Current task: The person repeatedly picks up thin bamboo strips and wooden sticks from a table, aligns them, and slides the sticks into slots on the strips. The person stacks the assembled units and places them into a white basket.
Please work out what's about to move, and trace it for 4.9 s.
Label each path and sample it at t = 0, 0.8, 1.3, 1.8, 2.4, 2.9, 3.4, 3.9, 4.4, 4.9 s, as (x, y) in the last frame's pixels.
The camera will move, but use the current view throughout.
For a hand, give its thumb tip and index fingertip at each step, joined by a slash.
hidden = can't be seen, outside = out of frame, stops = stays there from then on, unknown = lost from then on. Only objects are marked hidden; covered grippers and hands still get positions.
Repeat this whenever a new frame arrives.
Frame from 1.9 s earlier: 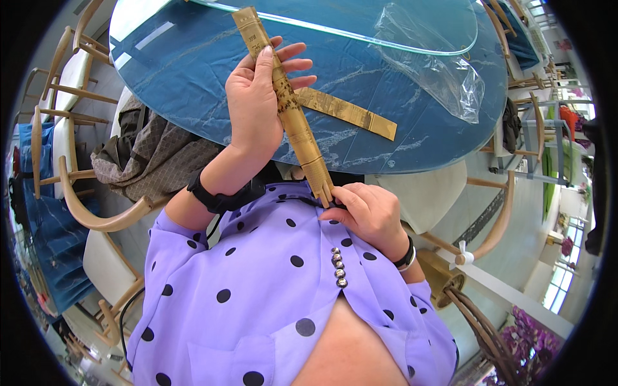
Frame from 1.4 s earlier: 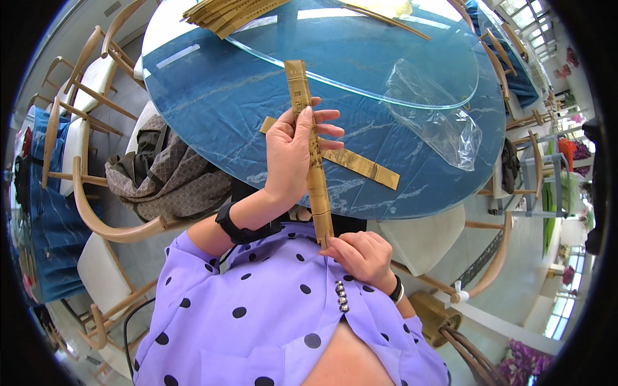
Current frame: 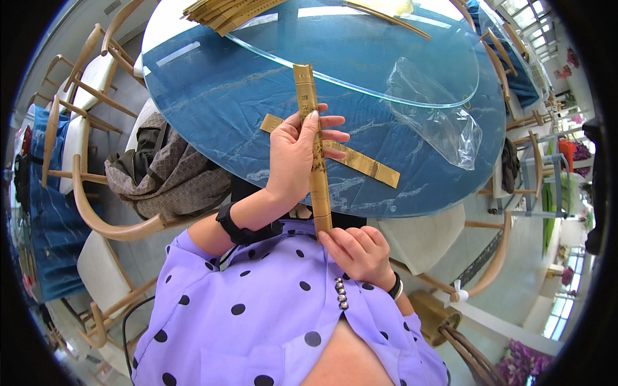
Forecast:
gold paper sleeve with chopsticks: (317, 152) (314, 127) outside hidden hidden hidden hidden hidden hidden hidden
pair of wooden chopsticks: (389, 19) (389, 19) (389, 19) (389, 19) (381, 25) (376, 44) (372, 204) (418, 199) (409, 188) (406, 183)
left hand: (314, 112)/(329, 109) (319, 101)/(328, 91) outside outside (286, 82)/(285, 48) (290, 123)/(279, 84) (311, 157)/(335, 143) (335, 174)/(339, 150) (343, 167)/(349, 147) (343, 166)/(348, 153)
right hand: (332, 240)/(324, 233) (337, 233)/(341, 221) (376, 202)/(385, 196) (400, 48)/(403, 37) (384, 28)/(388, 24) (387, 57)/(386, 52) (345, 206)/(360, 202) (390, 196)/(405, 192) (388, 187)/(397, 178) (383, 183)/(395, 168)

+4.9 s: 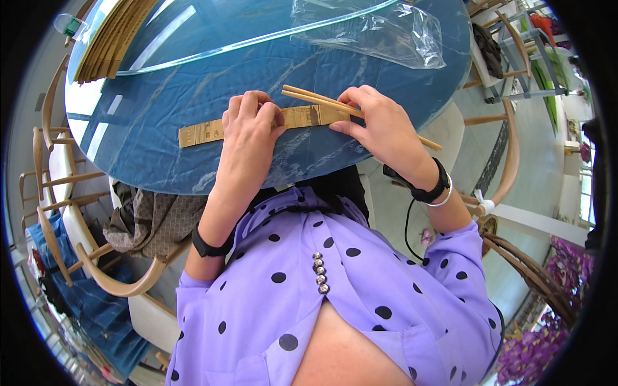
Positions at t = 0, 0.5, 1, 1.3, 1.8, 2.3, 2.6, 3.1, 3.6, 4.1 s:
gold paper chopstick sleeve: (267, 123) (268, 126) (248, 134) (248, 149) (249, 146) (248, 143) (246, 140) (248, 146) (243, 144) (242, 142)
pair of wooden chopsticks: (364, 114) (360, 90) (359, 120) (366, 126) (354, 130) (348, 131) (352, 128) (351, 126) (395, 138) (404, 155)
left hand: (282, 129)/(278, 113) (280, 126)/(279, 119) (321, 142)/(316, 113) (319, 149)/(313, 137) (331, 173)/(318, 137) (315, 164)/(319, 137) (316, 166)/(324, 137) (317, 162)/(328, 130) (315, 154)/(320, 120) (314, 151)/(319, 117)
right hand: (337, 126)/(345, 102) (329, 108)/(339, 78) (333, 129)/(334, 134) (337, 140)/(328, 140) (332, 154)/(326, 150) (325, 156)/(322, 153) (327, 151)/(328, 150) (328, 147)/(330, 148) (368, 138)/(394, 137) (367, 157)/(390, 148)

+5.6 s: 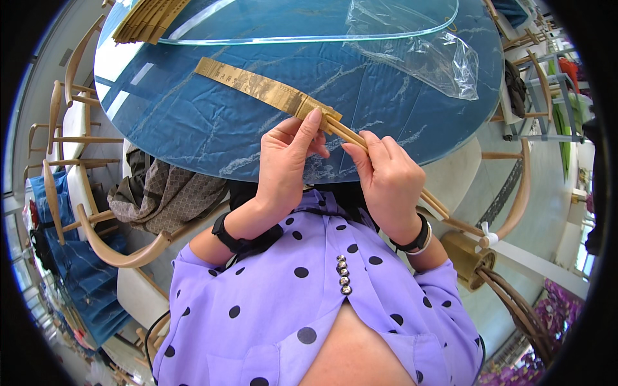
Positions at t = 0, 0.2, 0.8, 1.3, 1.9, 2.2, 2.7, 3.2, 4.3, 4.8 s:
gold paper chopstick sleeve: (268, 91) (239, 87) (244, 94) (250, 86) (259, 91) (265, 93) (268, 93) (268, 93) (281, 103) (284, 105)
pair of wooden chopsticks: (379, 156) (357, 141) (374, 150) (365, 148) (369, 155) (370, 157) (373, 160) (377, 163) (388, 172) (392, 176)
left hand: (312, 112)/(327, 123) (274, 101)/(293, 104) (284, 108)/(302, 115) (277, 97)/(297, 88) (287, 101)/(300, 88) (299, 108)/(309, 95) (295, 106)/(306, 92) (295, 104)/(306, 91) (293, 105)/(307, 92) (284, 101)/(299, 88)
right hand: (345, 149)/(365, 133) (372, 167)/(385, 141) (437, 177)/(434, 185) (415, 186)/(421, 193) (414, 192)/(418, 198) (415, 191)/(416, 196) unknown

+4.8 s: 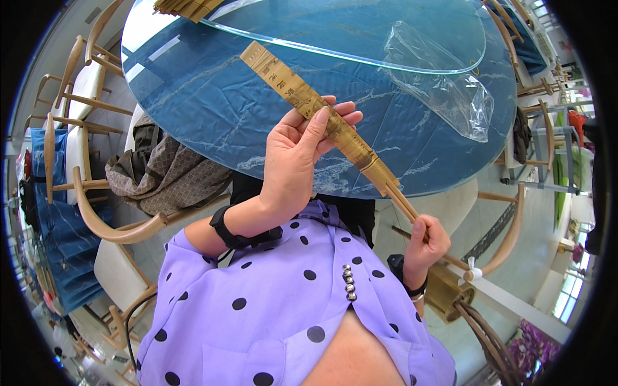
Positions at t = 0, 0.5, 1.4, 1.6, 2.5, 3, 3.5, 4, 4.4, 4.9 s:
gold paper chopstick sleeve: (322, 114) (322, 115) (330, 122) (334, 125) (339, 133) (341, 135) (342, 137) (340, 143) (335, 137) (341, 140)
pair of wooden chopsticks: (400, 200) (402, 203) (407, 211) (407, 212) (409, 216) (413, 218) (415, 220) (404, 217) (410, 219) hidden
right hand: (418, 215)/(416, 221) (419, 214)/(417, 220) (413, 212)/(414, 220) (412, 212)/(412, 220) (411, 213)/(411, 220) (411, 213)/(412, 219) (422, 215)/(419, 210) (417, 215)/(421, 204) (422, 218)/(425, 206) (425, 217)/(426, 204)

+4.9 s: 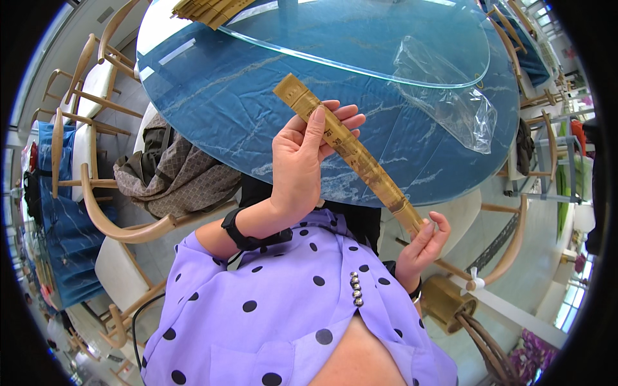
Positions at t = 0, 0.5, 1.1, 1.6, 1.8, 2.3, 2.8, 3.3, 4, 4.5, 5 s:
gold paper chopstick sleeve: (351, 150) (349, 147) (351, 149) (331, 131) (324, 127) (319, 130) (319, 130) (282, 47) outside hidden hidden
stack of gold sleeved chopsticks: (212, 11) (212, 11) (212, 11) (212, 11) (212, 11) (212, 11) (212, 11) (212, 11) (212, 11) outside outside
left hand: (317, 108)/(339, 105) (313, 106)/(335, 102) (308, 104)/(334, 99) (313, 94)/(335, 89) (309, 89)/(329, 84) (318, 101)/(333, 93) (314, 98)/(330, 91) (288, 46)/(290, 31) outside outside outside/(252, 8)
right hand: (429, 225)/(431, 212) (425, 225)/(431, 213) (421, 224)/(426, 213) (363, 225)/(367, 196) (350, 228)/(351, 206) (344, 227)/(344, 220) (337, 222)/(330, 213) (328, 223)/(335, 190) (349, 142)/(351, 133) (297, 13)/(306, 12) outside/(277, 1)

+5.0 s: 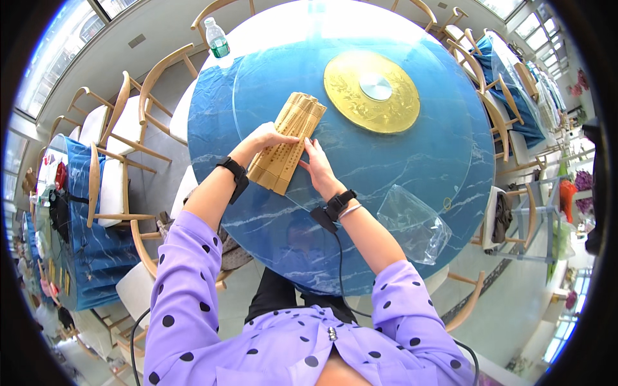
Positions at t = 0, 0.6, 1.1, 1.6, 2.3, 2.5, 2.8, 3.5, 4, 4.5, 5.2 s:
stack of gold sleeved chopsticks: (287, 142) (306, 164) (311, 174) (270, 213) (113, 324) (110, 348) (129, 376) (121, 380) outside (97, 365) (58, 316)
left hand: (296, 140)/(286, 135) (317, 157)/(311, 159) (322, 164)/(324, 170) (295, 198)/(293, 192) (138, 284)/(140, 270) (122, 317)/(124, 306) (129, 371)/(129, 365) (119, 378)/(120, 374) outside/(127, 383) (97, 362)/(98, 358) (62, 309)/(65, 305)
right hand: (305, 137)/(307, 137) (316, 148)/(313, 152) (313, 152)/(314, 158) (285, 178)/(283, 182) (122, 282)/(130, 277) (110, 319)/(117, 314) (123, 376)/(130, 370) (117, 385)/(122, 381) outside (91, 365)/(98, 363) (57, 312)/(63, 311)

